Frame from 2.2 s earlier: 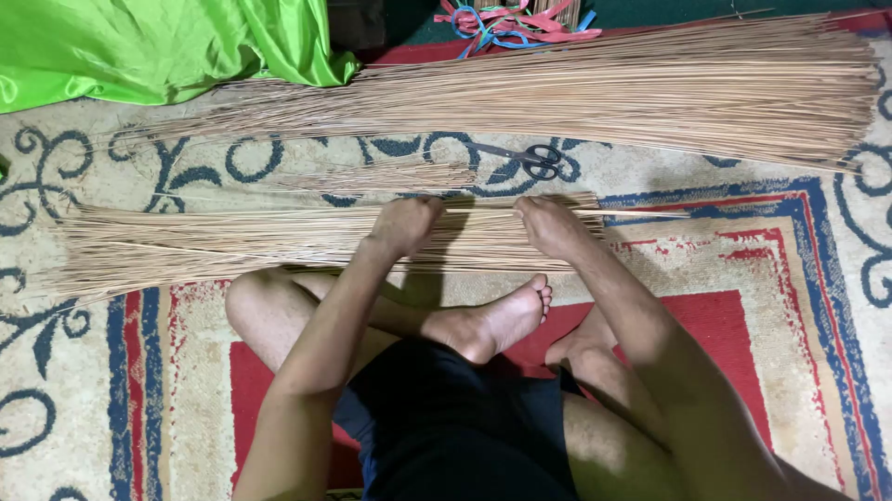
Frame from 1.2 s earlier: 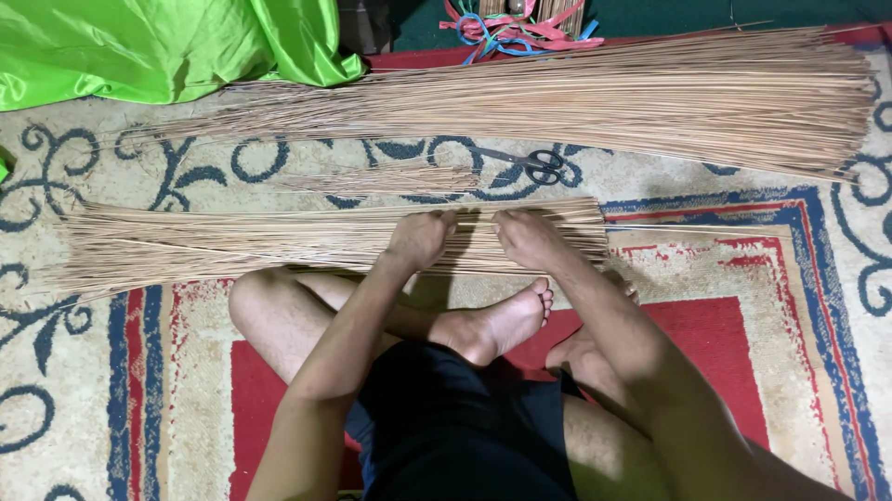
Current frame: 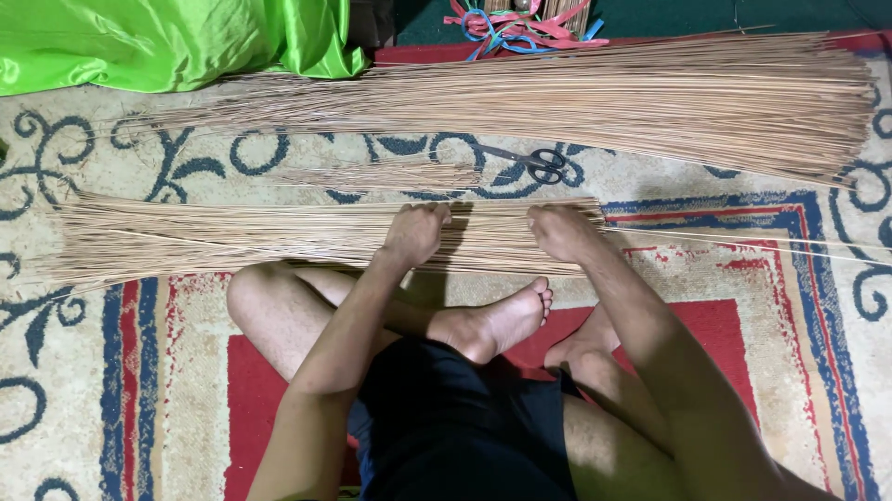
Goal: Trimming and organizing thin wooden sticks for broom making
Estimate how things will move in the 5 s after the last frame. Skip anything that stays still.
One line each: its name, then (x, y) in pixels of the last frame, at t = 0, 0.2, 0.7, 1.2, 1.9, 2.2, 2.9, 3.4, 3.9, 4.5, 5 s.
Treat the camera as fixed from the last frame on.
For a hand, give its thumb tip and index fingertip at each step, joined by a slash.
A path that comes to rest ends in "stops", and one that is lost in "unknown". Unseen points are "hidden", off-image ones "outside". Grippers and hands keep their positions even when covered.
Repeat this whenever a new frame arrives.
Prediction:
black-handled scissors: (527, 160) (527, 160) (527, 160) (527, 160) (530, 163) (523, 152) (460, 159) (458, 161) (464, 166) (517, 152) (524, 160)
a few thin wooden sticks: (641, 232) (646, 239) (638, 249) (634, 244) (576, 247) (564, 257) (549, 257) (543, 257) (546, 261) (583, 262) (638, 243)
left hand: (436, 227)/(440, 226) (432, 229)/(438, 230) (458, 226)/(450, 219) (442, 192)/(442, 180) (441, 199)/(443, 185) (444, 200)/(434, 189) (449, 198)/(436, 188) (447, 197)/(434, 186) (447, 204)/(435, 194) (438, 203)/(439, 190) (425, 190)/(425, 182)
right hand: (536, 231)/(528, 227) (534, 241)/(524, 236) (481, 213)/(477, 218) (487, 208)/(480, 220) (551, 186)/(556, 175) (543, 180)/(546, 162) (468, 174)/(495, 155) (462, 175)/(487, 159) (473, 182)/(490, 162) (533, 172)/(537, 157) (493, 202)/(495, 213)

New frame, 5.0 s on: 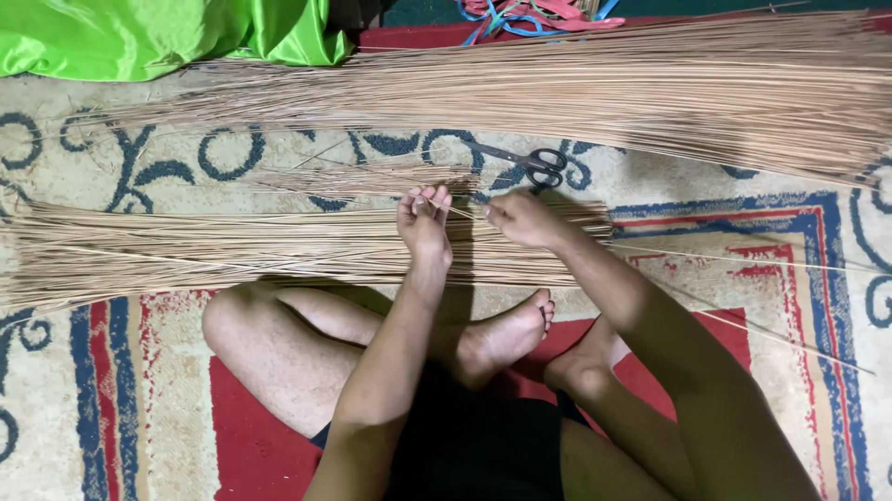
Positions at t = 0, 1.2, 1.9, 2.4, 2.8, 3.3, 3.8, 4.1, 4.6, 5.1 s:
a few thin wooden sticks: (648, 264) (579, 224) (494, 227) (468, 235) (424, 224) hidden hidden hidden hidden hidden
left hand: (417, 200)/(417, 190) (398, 240)/(402, 234) (436, 244)/(433, 239) (451, 251)/(459, 241) (401, 242)/(405, 235) (389, 250)/(399, 243) (426, 242)/(422, 238) (428, 241)/(422, 237) (420, 234)/(416, 229) (350, 169)/(344, 147)
right hand: (492, 218)/(494, 228) (518, 235)/(509, 232) (510, 242)/(501, 231) (491, 247)/(481, 243) (523, 238)/(513, 233) (554, 243)/(545, 231) (571, 245)/(562, 233) (572, 242)/(563, 229) (568, 237)/(559, 222) (496, 196)/(490, 183)

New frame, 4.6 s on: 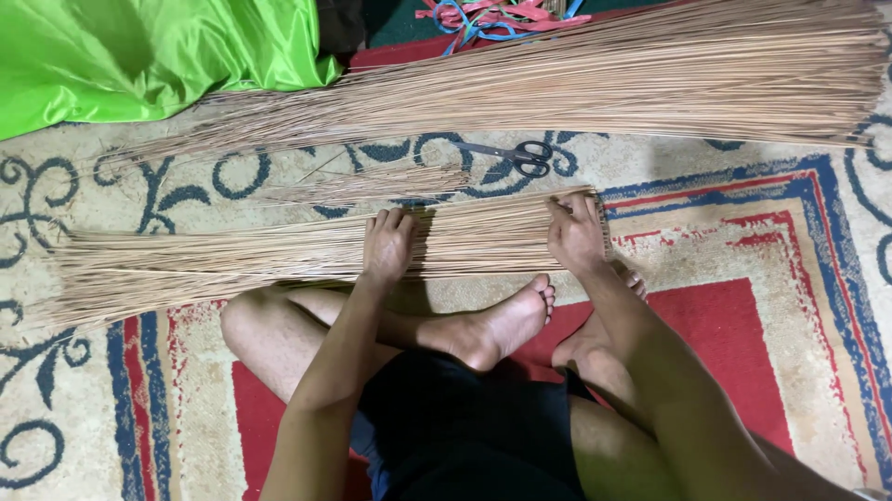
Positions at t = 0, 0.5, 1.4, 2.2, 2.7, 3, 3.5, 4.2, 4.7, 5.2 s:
a few thin wooden sticks: hidden hidden (408, 135) (459, 180) (460, 207) (455, 214) (434, 216) (411, 215) (432, 213) (435, 220)
left hand: (416, 230)/(412, 225) (349, 177)/(341, 157) (359, 142)/(356, 144) (341, 207)/(337, 206) (444, 223)/(443, 217) (376, 225)/(378, 225) (458, 227)/(460, 223) (406, 229)/(402, 224) (503, 215)/(505, 216) (503, 223)/(501, 226)
right hand: (557, 219)/(547, 206) (483, 185)/(476, 173) (443, 155)/(438, 146) (493, 187)/(498, 185) (465, 219)/(468, 216) (530, 216)/(529, 212) (472, 227)/(474, 226) (518, 222)/(514, 217) (570, 208)/(562, 202) (569, 224)/(568, 217)

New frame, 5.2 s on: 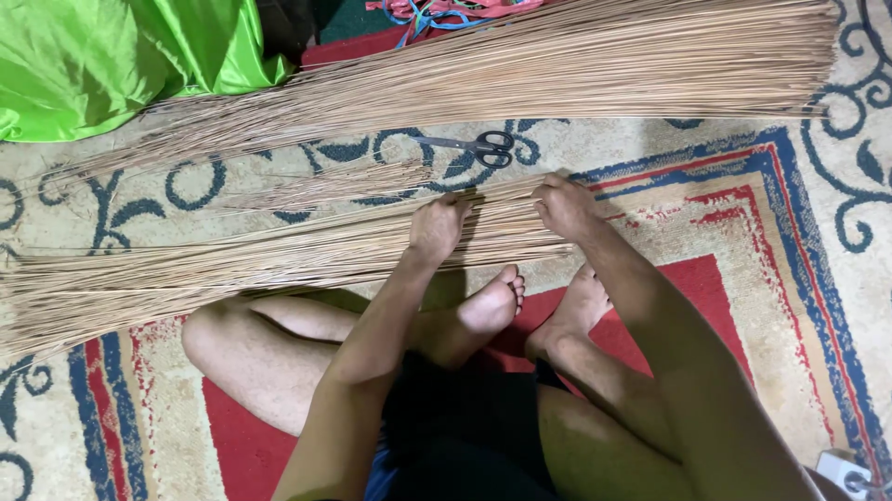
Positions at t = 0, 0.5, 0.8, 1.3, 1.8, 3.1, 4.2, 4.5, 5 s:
a few thin wooden sticks: (401, 213) (396, 215) (389, 209) (387, 199) (387, 204) (370, 206) (403, 211) (439, 212) (451, 208)
left hand: (468, 211)/(467, 214) (466, 214)/(466, 214) (463, 204)/(466, 204) (453, 186)/(459, 185) (454, 188)/(460, 191) (430, 201)/(428, 204) (415, 221)/(415, 227) (420, 221)/(429, 216) (413, 221)/(421, 223)
right hand: (535, 207)/(534, 200) (534, 205)/(536, 201) (550, 193)/(541, 183) (550, 151)/(557, 144) (545, 152)/(571, 134) (570, 147)/(579, 135) (482, 223)/(482, 222) (473, 223)/(466, 214) (473, 222)/(467, 218)

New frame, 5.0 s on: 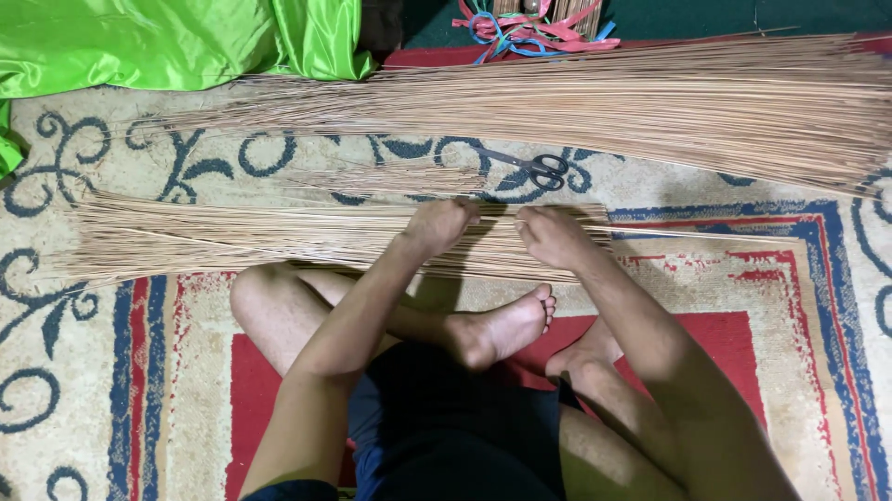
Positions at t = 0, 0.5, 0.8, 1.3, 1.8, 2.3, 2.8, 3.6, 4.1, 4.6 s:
black-handled scissors: (528, 166) (528, 166) (528, 166) (528, 166) (528, 166) (528, 166) (528, 166) (527, 139) (483, 134) (468, 138)
a few thin wooden sticks: (505, 217) (540, 215) (597, 232) (638, 244) (639, 244) (628, 234) (615, 224) (556, 224) (540, 232) (535, 231)
left hand: (466, 223)/(472, 226) (434, 220)/(435, 220) (472, 225)/(474, 227) (447, 236)/(445, 239) (471, 221)/(471, 203) (446, 186)/(446, 170) (436, 182)/(440, 168) (449, 176)/(455, 161) (465, 170)/(476, 159) (464, 170)/(475, 160)
right hand: (524, 234)/(518, 230) (565, 225)/(562, 227) (514, 232)/(512, 229) (572, 242)/(567, 249) (493, 221)/(489, 230) (502, 210)/(501, 224) (526, 185)/(523, 187) (535, 165)/(550, 146) (494, 134)/(510, 130) (469, 148)/(490, 131)

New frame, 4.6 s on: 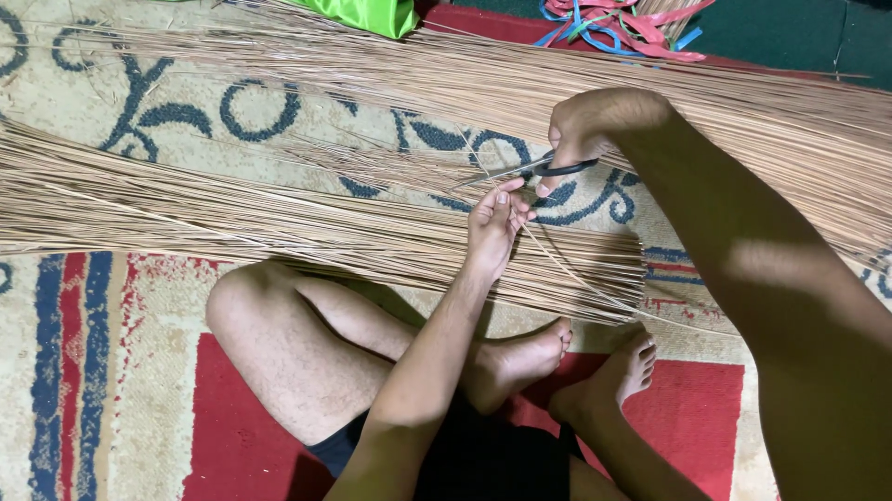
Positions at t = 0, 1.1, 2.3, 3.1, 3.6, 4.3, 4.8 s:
black-handled scissors: (532, 168) (533, 159) (563, 177) stops
a few thin wooden sticks: (578, 283) (619, 277) (655, 291) (549, 248) (495, 233) hidden hidden
left hand: (508, 193)/(522, 182) (487, 207)/(497, 194) (446, 197)/(407, 183) (463, 241)/(460, 222) (425, 246)/(430, 227) (360, 239)/(359, 228) (363, 236)/(357, 223)
right hand: (540, 191)/(561, 167) (564, 185)/(566, 162) (534, 248)/(528, 250) (567, 263)/(557, 256) (575, 265)/(572, 258) (558, 266)/(557, 261) (553, 269)/(555, 265)

